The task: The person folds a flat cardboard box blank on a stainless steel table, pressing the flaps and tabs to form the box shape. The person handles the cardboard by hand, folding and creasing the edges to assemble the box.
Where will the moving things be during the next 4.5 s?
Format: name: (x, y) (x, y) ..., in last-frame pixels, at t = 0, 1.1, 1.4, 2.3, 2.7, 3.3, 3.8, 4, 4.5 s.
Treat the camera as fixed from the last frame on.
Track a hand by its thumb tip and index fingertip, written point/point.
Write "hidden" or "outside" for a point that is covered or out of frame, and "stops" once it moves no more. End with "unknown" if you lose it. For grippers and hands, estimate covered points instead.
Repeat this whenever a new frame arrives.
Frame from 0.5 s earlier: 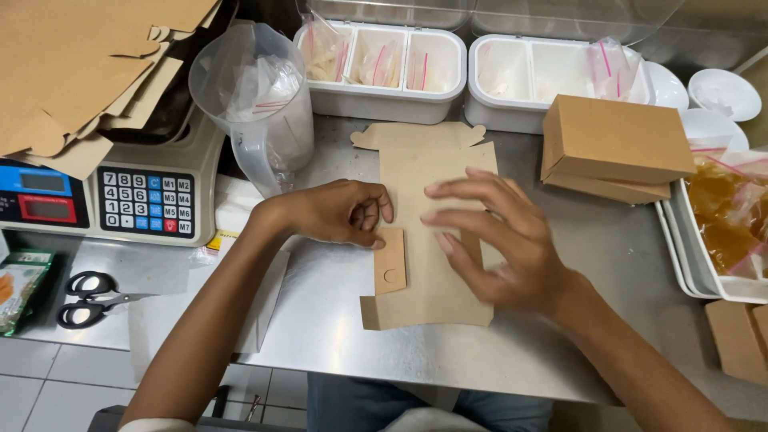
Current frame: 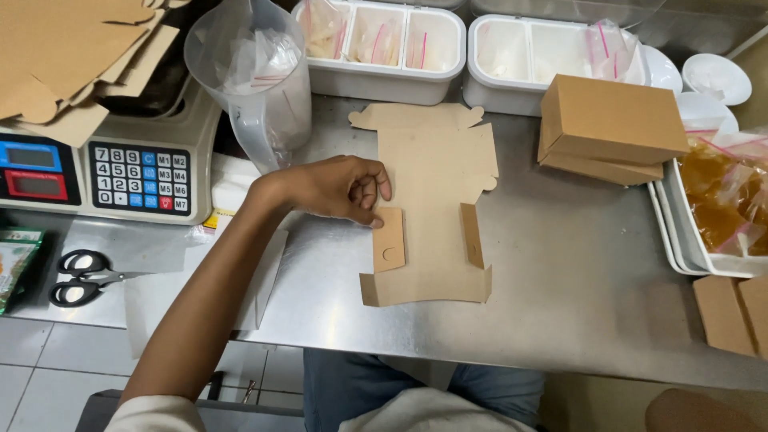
left hand: (376, 229)/(381, 205) (375, 216)/(379, 194) (370, 215)/(368, 187) (381, 256)/(383, 206) (380, 262)/(387, 208) (375, 208)/(379, 184) (374, 208)/(377, 186) (378, 209)/(379, 189) (380, 229)/(388, 203)
right hand: (503, 430)/(459, 407) (396, 238)/(389, 174) stops

